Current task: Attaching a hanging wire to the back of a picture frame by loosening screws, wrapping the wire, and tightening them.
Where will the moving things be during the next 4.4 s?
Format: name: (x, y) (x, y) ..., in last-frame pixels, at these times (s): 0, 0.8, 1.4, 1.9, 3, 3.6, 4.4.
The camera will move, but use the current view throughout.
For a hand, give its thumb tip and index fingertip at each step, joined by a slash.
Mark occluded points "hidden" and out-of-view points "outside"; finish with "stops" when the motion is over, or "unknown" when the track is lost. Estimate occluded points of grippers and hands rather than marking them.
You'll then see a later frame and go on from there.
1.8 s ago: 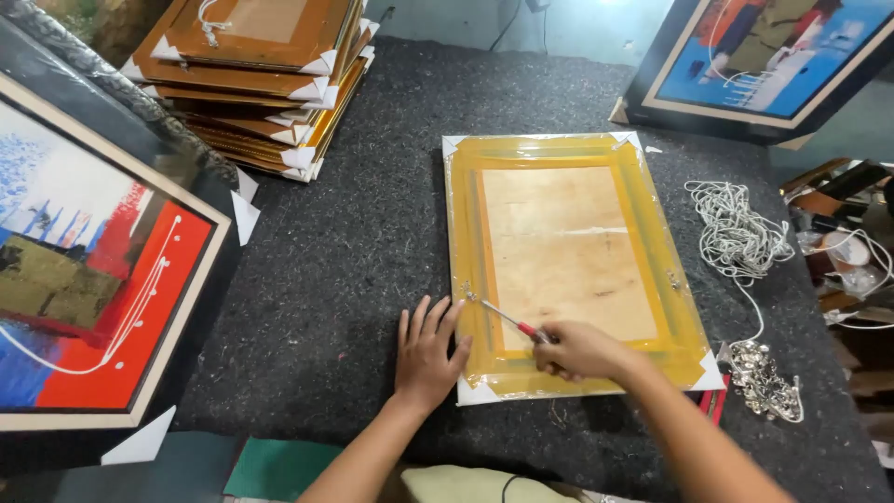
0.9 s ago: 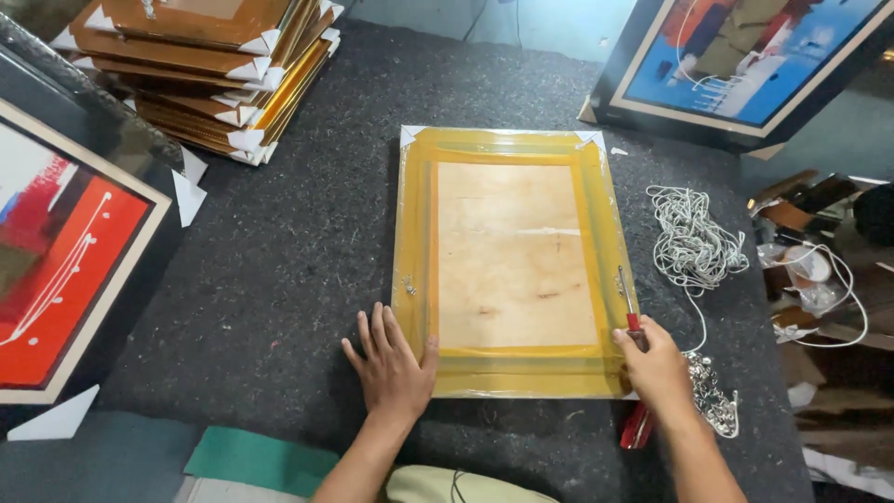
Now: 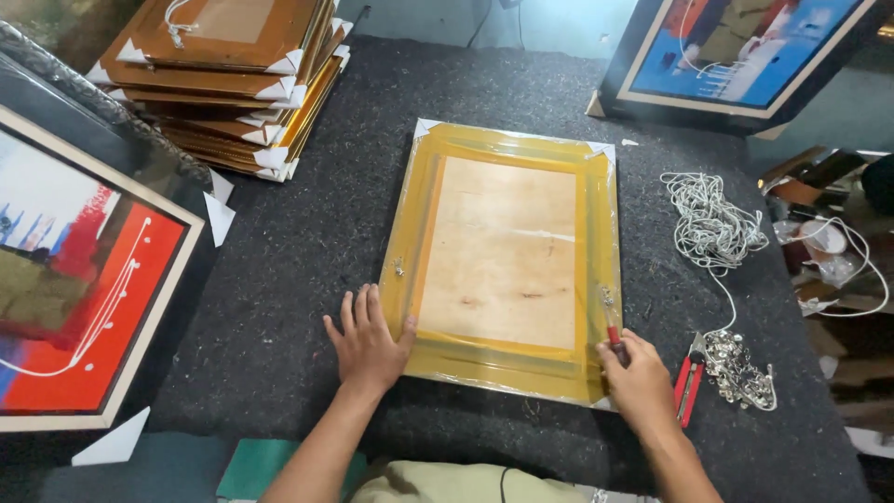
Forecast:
short length of white hanging cord: (732, 305) (732, 305) (732, 305) (733, 282) (674, 297) (610, 296) (507, 341)
left hand: (412, 319)/(373, 287) (532, 376)/(551, 358) (715, 341)/(715, 362) (750, 281)/(759, 318) (608, 205)/(619, 207) (512, 231)/(543, 243) (338, 245)/(367, 260)
right hand: (602, 347)/(607, 345) (630, 380)/(636, 364) (762, 341)/(753, 328) (802, 301)/(775, 289) (824, 390)/(815, 397) (608, 337)/(573, 335) (722, 337)/(726, 335)

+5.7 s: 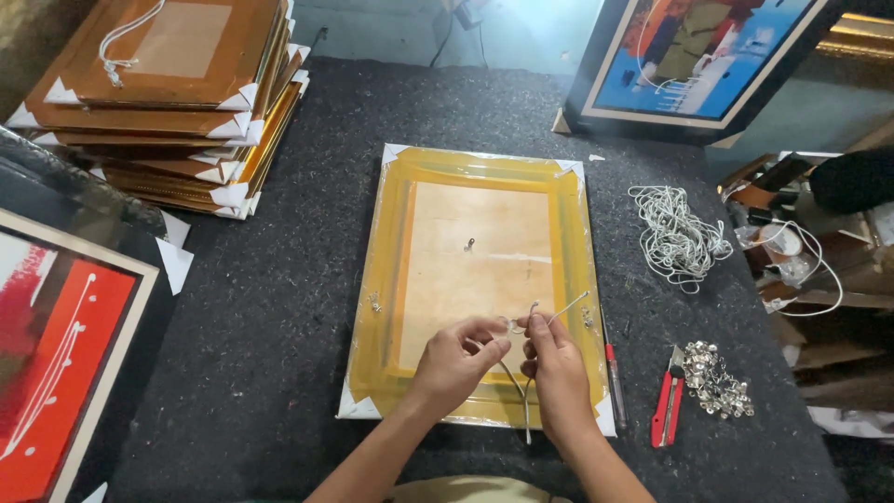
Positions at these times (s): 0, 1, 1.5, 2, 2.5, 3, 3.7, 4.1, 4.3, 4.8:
short length of white hanging cord: (520, 384) (504, 343) (495, 315) (478, 291) (480, 304) (471, 315) (455, 347) (455, 305) stops
left hand: (508, 341)/(508, 334) (499, 325)/(495, 332) (424, 278)/(403, 266) (341, 256)/(319, 261) (317, 279)/(292, 288) (333, 300)/(301, 303) (366, 259)/(353, 239) (567, 306)/(596, 301) (568, 319)/(600, 325) (572, 319)/(597, 328)
right hand: (537, 316)/(516, 326) (514, 346)/(518, 375) (543, 329)/(520, 335) (602, 317)/(591, 318) (644, 315)/(638, 329) (621, 324)/(620, 334) (639, 327)/(625, 334) (679, 333)/(654, 324) (688, 333)/(659, 323) (687, 337)/(658, 324)

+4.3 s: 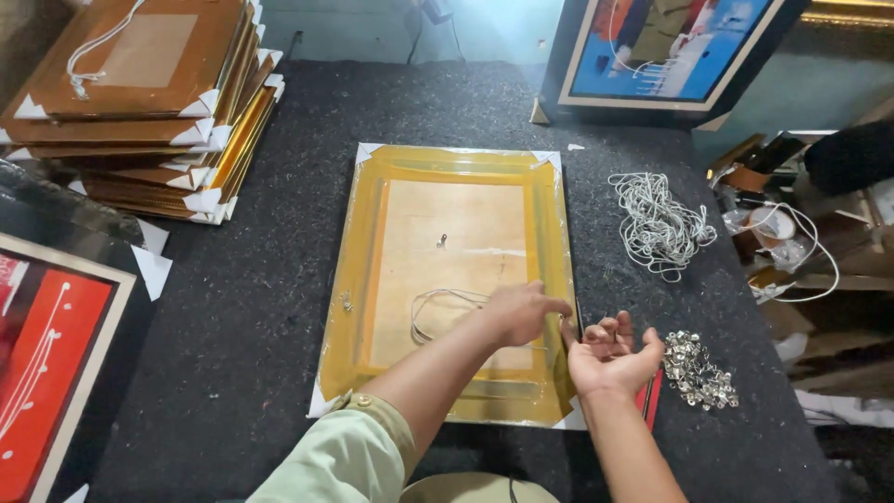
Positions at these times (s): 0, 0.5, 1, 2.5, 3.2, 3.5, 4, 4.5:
left hand: (538, 312)/(570, 318) (543, 313)/(569, 321) (540, 311)/(570, 321) (541, 313)/(571, 321) (540, 312)/(569, 317) (539, 307)/(559, 288) (542, 314)/(554, 311) (553, 318)/(550, 293)
right hand: (653, 322)/(624, 314) (655, 327)/(625, 315) (648, 342)/(622, 333) (643, 339)/(623, 328) (629, 322)/(623, 321) (621, 318)/(615, 319) (590, 315)/(585, 313) (569, 319)/(574, 299)

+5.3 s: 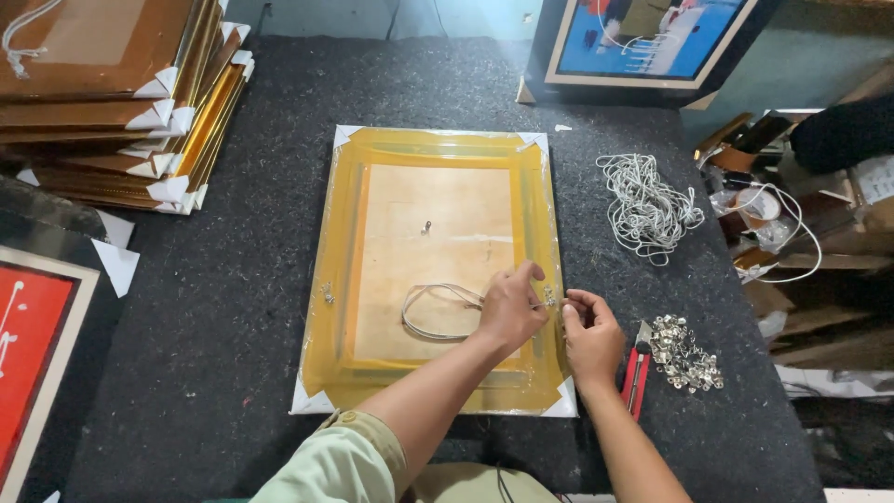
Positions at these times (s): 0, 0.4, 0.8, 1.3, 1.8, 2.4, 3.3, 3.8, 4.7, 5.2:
left hand: (536, 311)/(540, 281) (543, 312)/(541, 279) (543, 311)/(541, 277) (541, 307)/(540, 273) (543, 306)/(539, 274) (544, 305)/(540, 275) (543, 306)/(543, 277) (542, 305)/(539, 276) (528, 286)/(538, 278) (529, 292)/(534, 274)
right hand: (571, 309)/(572, 296) (562, 311)/(562, 293) (561, 313)/(561, 293) (560, 312)/(558, 291) (557, 312)/(554, 285) (560, 308)/(559, 292) (564, 307)/(560, 298) (556, 310)/(558, 289) (542, 300)/(562, 290) (552, 309)/(561, 296)

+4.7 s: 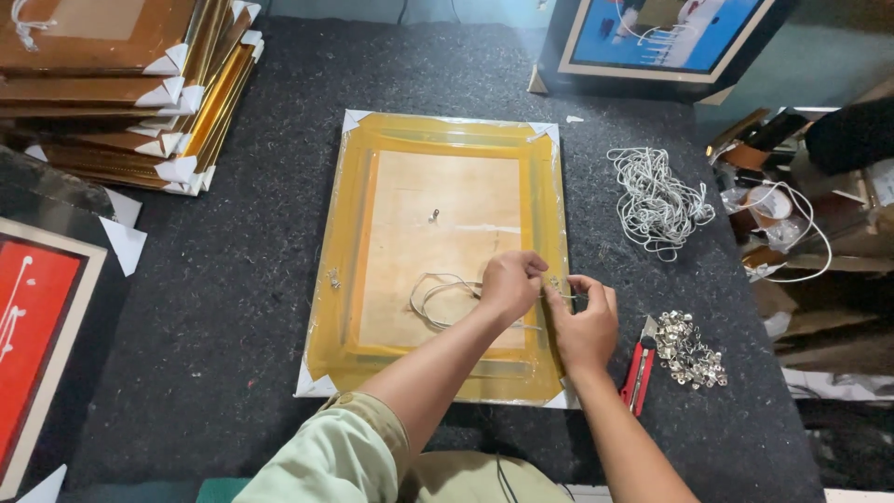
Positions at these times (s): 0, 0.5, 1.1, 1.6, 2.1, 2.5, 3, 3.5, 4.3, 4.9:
left hand: (535, 277)/(545, 271) (537, 284)/(542, 266) (544, 296)/(550, 275) (546, 299)/(551, 276) (549, 298)/(553, 275) (551, 293)/(546, 269) (556, 303)/(554, 278) (560, 302)/(564, 294) (553, 297)/(549, 294) (555, 299)/(548, 299)
right hand: (550, 292)/(570, 282) (559, 302)/(568, 289) (564, 307)/(567, 287) (563, 307)/(569, 288) (564, 308)/(568, 289) (562, 302)/(562, 284) (570, 295)/(568, 296) (573, 292)/(572, 318) (558, 307)/(563, 287) (563, 307)/(569, 290)

